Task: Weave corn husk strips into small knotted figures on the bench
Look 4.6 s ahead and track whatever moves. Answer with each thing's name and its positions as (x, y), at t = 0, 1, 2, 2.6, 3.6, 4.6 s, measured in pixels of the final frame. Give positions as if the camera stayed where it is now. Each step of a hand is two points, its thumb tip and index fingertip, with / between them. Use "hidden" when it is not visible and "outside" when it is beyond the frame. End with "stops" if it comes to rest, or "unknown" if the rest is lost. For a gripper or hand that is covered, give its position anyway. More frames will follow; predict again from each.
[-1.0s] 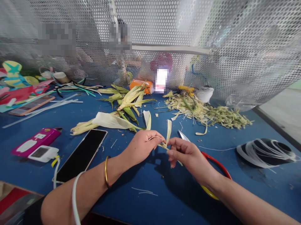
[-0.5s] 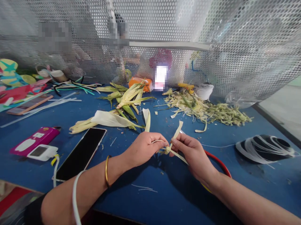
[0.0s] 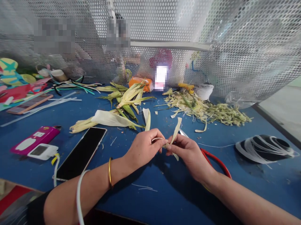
knotted corn husk strip figure: (169, 145) (169, 141) (164, 140) (169, 146) (169, 151) (166, 139)
left hand: (166, 140)/(164, 145) (169, 135)/(170, 143) (166, 132)/(164, 145) (171, 150)/(169, 153) (174, 147)/(169, 155) (169, 142)/(167, 138)
right hand: (165, 146)/(167, 146) (174, 136)/(174, 140) (170, 139)/(171, 152) (172, 141)/(171, 140) (178, 135)/(174, 133) (168, 157)/(161, 157)

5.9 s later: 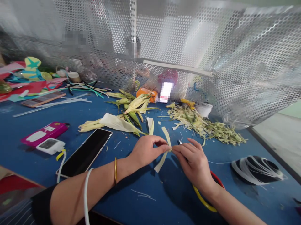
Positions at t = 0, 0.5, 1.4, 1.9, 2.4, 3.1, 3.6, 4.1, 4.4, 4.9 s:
knotted corn husk strip figure: (170, 148) (168, 155) (168, 154) (170, 162) (169, 161) (169, 152) (168, 149) (172, 152) (171, 152) (163, 143)
left hand: (170, 147)/(168, 148) (175, 149)/(167, 156) (171, 155)/(169, 157) (171, 163)/(170, 170) (173, 161)/(169, 167) (171, 154)/(171, 157) (172, 152)/(172, 152) (174, 155)/(175, 152) (175, 155)/(175, 152) (167, 144)/(166, 141)
right hand: (176, 151)/(172, 152) (175, 150)/(173, 154) (182, 142)/(179, 142) (178, 148)/(184, 158) (186, 152)/(183, 152) (173, 160)/(168, 161) (171, 162)/(162, 157) (176, 152)/(178, 159) (172, 151)/(175, 158) (173, 156)/(168, 149)

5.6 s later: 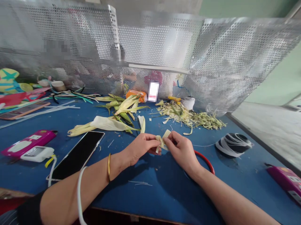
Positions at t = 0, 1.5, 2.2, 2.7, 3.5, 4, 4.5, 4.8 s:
knotted corn husk strip figure: (161, 141) (161, 142) (164, 150) (167, 152) (157, 137) stops
left hand: (164, 145)/(164, 148) (161, 144)/(160, 143) (163, 154)/(162, 156) (171, 158)/(168, 160) (163, 141)/(160, 144) (166, 143)/(160, 146) (166, 140)/(160, 144) (166, 144)/(162, 145)
right hand: (165, 138)/(171, 145) (162, 141)/(164, 142) (164, 141)/(166, 145) (163, 137)/(166, 143) (156, 153)/(151, 150) (160, 151)/(154, 152) (161, 154)/(155, 155) (160, 151)/(156, 154)

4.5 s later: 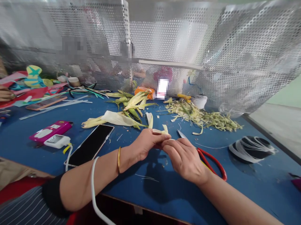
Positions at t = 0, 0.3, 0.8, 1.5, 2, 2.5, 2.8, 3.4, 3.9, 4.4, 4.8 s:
knotted corn husk strip figure: (165, 133) (167, 133) (166, 133) (166, 131) (168, 135) (167, 133) (170, 141) (170, 148) (173, 151) (169, 142) (172, 146)
left hand: (175, 137)/(168, 141) (174, 141)/(170, 142) (175, 135)/(169, 137) (169, 129)/(167, 131) (174, 137)/(170, 140) (170, 132)/(167, 138) (176, 139)/(166, 145) (176, 151)/(172, 154) (177, 151)/(172, 158) (175, 135)/(171, 147) (178, 146)/(174, 152)
right hand: (169, 150)/(162, 151) (168, 148)/(164, 150) (167, 153)/(162, 156) (174, 138)/(173, 134) (171, 140)/(173, 149) (174, 133)/(175, 143) (172, 134)/(175, 139) (168, 139)/(170, 143) (172, 136)/(175, 141) (180, 126)/(179, 132) (175, 132)/(180, 140)

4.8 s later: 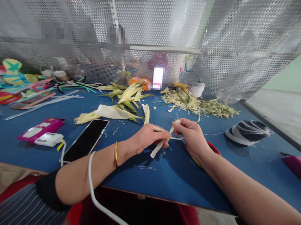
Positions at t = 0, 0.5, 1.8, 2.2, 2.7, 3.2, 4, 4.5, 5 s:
knotted corn husk strip figure: (168, 136) (164, 125) (164, 127) (163, 129) (163, 129) (166, 134) (162, 125) (162, 122) (162, 128)
left hand: (174, 135)/(170, 142) (169, 127)/(169, 128) (164, 121)/(168, 127) (168, 130)/(166, 132) (167, 129)/(165, 132) (172, 131)/(169, 136) (167, 126)/(166, 130) (168, 128)/(167, 131) (170, 133)/(168, 132)
right hand: (171, 122)/(176, 130) (176, 124)/(169, 122) (167, 126)/(168, 132) (167, 127)/(170, 134) (170, 125)/(174, 133) (167, 124)/(167, 129) (169, 128)/(167, 125) (163, 135)/(160, 136) (160, 140)/(159, 144)

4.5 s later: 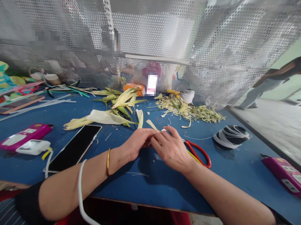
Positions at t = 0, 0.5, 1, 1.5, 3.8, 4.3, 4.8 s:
knotted corn husk strip figure: (154, 128) (155, 133) (153, 127) (153, 131) (157, 140) stops
left hand: (160, 134)/(159, 137) (162, 138)/(161, 138) (156, 128)/(154, 129) (157, 131)/(156, 130) (158, 141)/(157, 133) (158, 141)/(157, 133) (156, 140)/(158, 134)
right hand: (156, 141)/(153, 142) (152, 146)/(152, 149) (161, 137)/(154, 136) (152, 151)/(149, 151) unknown

